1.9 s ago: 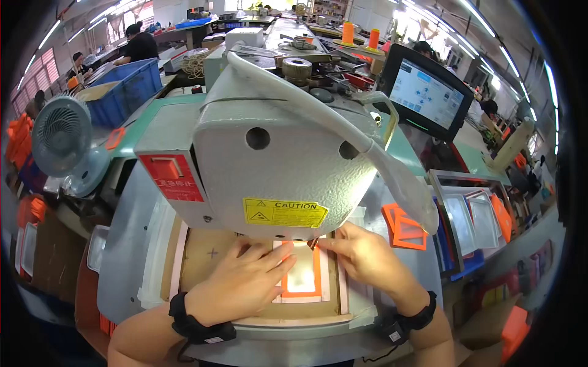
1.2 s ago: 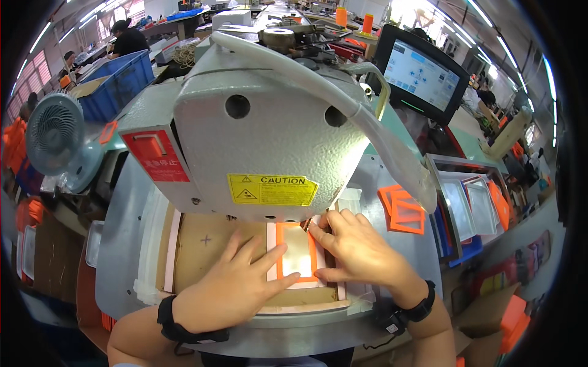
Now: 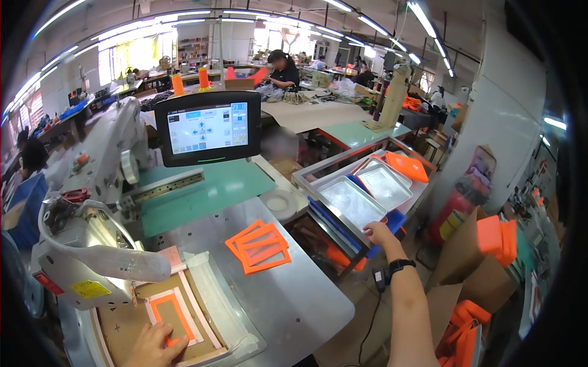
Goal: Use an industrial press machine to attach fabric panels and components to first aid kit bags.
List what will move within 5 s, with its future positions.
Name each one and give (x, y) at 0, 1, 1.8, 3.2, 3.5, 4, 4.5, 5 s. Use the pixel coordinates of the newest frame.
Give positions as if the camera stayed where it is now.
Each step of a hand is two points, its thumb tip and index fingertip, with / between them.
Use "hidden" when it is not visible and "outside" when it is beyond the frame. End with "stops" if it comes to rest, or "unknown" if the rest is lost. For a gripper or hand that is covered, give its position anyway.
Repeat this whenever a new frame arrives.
orange window frame patch: (172, 320) (177, 317) (140, 323) hidden hidden hidden hidden hidden
orange first aid case shell with silver lining: (351, 204) (371, 185) outside (134, 334) (138, 332) (143, 328) (144, 325) (156, 321)
left hand: (173, 350)/(183, 335) (177, 350)/(186, 336) outside outside/(131, 361) outside/(134, 355) (157, 350)/(150, 309) outside/(152, 324) outside/(146, 326)
right hand: (369, 237)/(365, 230) (390, 197)/(391, 199) outside/(289, 353) (229, 348)/(215, 341) (226, 348)/(215, 339) (227, 346)/(219, 340) (224, 347)/(217, 342) (205, 286)/(187, 284)

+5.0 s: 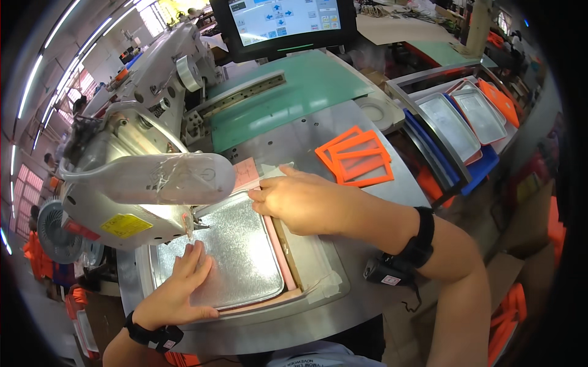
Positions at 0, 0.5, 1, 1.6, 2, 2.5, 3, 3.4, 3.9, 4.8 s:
orange first aid case shell with silver lining: (219, 255) (216, 256) (217, 259) (217, 262) (215, 264) (214, 266) (199, 269) (194, 259) (194, 247) (224, 243)
left hand: (220, 321)/(208, 260) (229, 315)/(213, 258) (234, 304)/(224, 252) (234, 307)/(237, 262) (230, 307)/(233, 264) (230, 308)/(233, 265) (212, 313)/(215, 272) (205, 301)/(207, 259) (195, 279)/(198, 243) (207, 258)/(207, 232)
right hand: (284, 209)/(262, 207) (287, 265)/(275, 209) (302, 261)/(274, 195) (304, 266)/(275, 198) (300, 270)/(272, 201) (298, 272)/(273, 203) (273, 280)/(256, 217) (267, 271)/(255, 216) (247, 248)/(239, 210) (267, 214)/(242, 164)

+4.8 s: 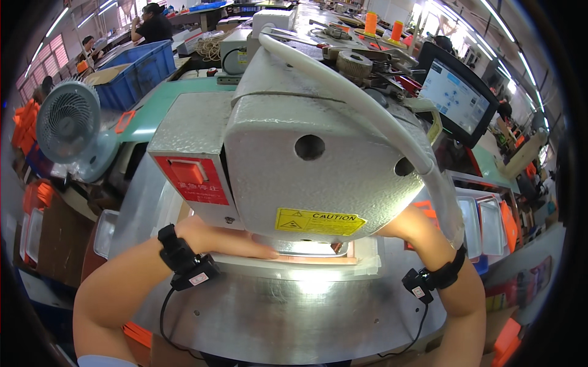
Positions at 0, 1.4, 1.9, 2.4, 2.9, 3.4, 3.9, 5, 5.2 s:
orange first aid case shell with silver lining: (294, 248) (273, 255) (230, 264) (131, 284) (123, 251) (126, 276) (146, 242) (92, 283) (95, 280)
left hand: (275, 258)/(271, 227) (198, 249)/(191, 234) (163, 328)/(143, 268) (137, 314)/(133, 290) (129, 289)/(124, 262) (127, 298)/(125, 271) (152, 287)/(140, 265) (125, 271)/(142, 258) (128, 270)/(148, 256)
right hand: (349, 240)/(347, 184) (343, 272)/(355, 249) (308, 257)/(302, 243) (265, 298)/(252, 283) (339, 218)/(341, 222) (311, 289)/(309, 285) (337, 218)/(338, 224) (288, 349)/(280, 344) (288, 350)/(281, 344)

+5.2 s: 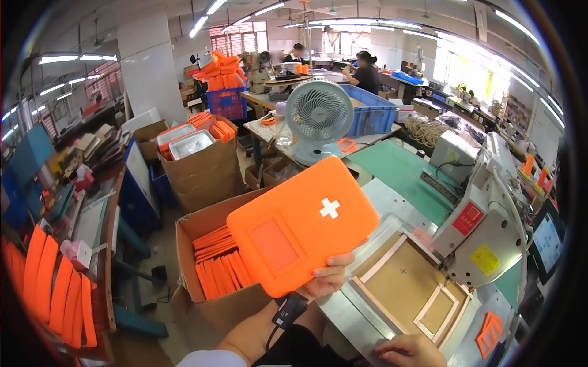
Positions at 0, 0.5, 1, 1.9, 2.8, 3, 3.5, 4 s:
orange first aid case shell with silver lining: (302, 225) (304, 227) (281, 193) (304, 207) stops
orange window frame patch: (491, 338) (491, 338) (491, 338) (491, 338) (483, 342) (479, 331) (438, 312) (435, 313)
left hand: (335, 239)/(366, 242) (336, 238)/(359, 241) (267, 210)/(269, 204) (240, 179)/(237, 167) (386, 293)/(405, 272) (376, 262)/(393, 243) (411, 300)/(422, 301) (414, 315)/(434, 303)
right hand: (386, 355)/(382, 350) (387, 354)/(382, 349) (388, 356)/(383, 350) (468, 358)/(474, 351) (492, 340)/(490, 346) (485, 334)/(483, 339) (440, 320)/(444, 305) (434, 321)/(441, 304)

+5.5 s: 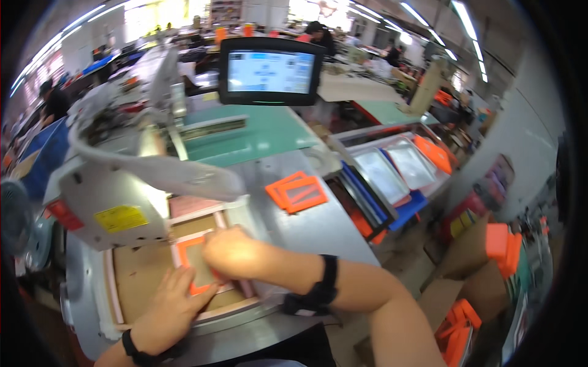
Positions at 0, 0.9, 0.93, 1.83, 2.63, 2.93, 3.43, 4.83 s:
orange window frame patch: (198, 263) (202, 263) (203, 263) (205, 265) (201, 266) (162, 265) (162, 265) hidden
orange first aid case shell with silver lining: (381, 177) (379, 179) (378, 180) (385, 184) (393, 190) (226, 329) (154, 288) (174, 272)
left hand: (200, 304)/(216, 287) (195, 301)/(207, 287) (194, 302)/(207, 287) (197, 302)/(210, 286) (205, 311)/(205, 276) outside/(150, 337) (119, 327)/(117, 317) (172, 306)/(165, 253)
right hand: (231, 281)/(222, 256) (387, 209)/(386, 202) (385, 210)/(385, 204) (389, 214)/(390, 210) (460, 210)/(460, 208) (358, 307)/(368, 295) (267, 280)/(247, 276) (255, 297)/(242, 285)

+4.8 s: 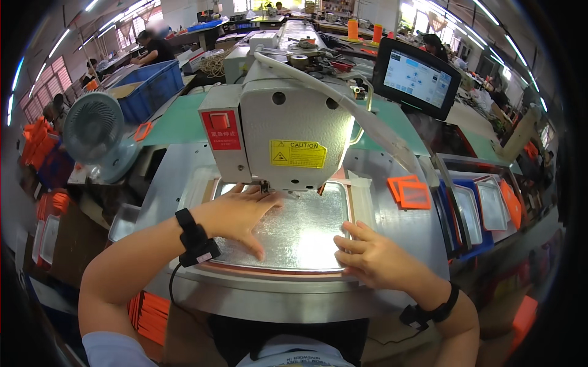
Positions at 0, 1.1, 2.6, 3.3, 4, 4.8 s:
orange first aid case shell with silver lining: (283, 228) (290, 225) (284, 231) (277, 229) (264, 228) (258, 212)
left hand: (261, 259)/(276, 208) (266, 280)/(282, 222) (281, 281)/(297, 236) unknown
right hand: (347, 273)/(343, 258) (358, 210)/(343, 200) (350, 262)/(346, 201) (342, 261)/(341, 202) (334, 265)/(334, 204) (320, 242)/(317, 200)

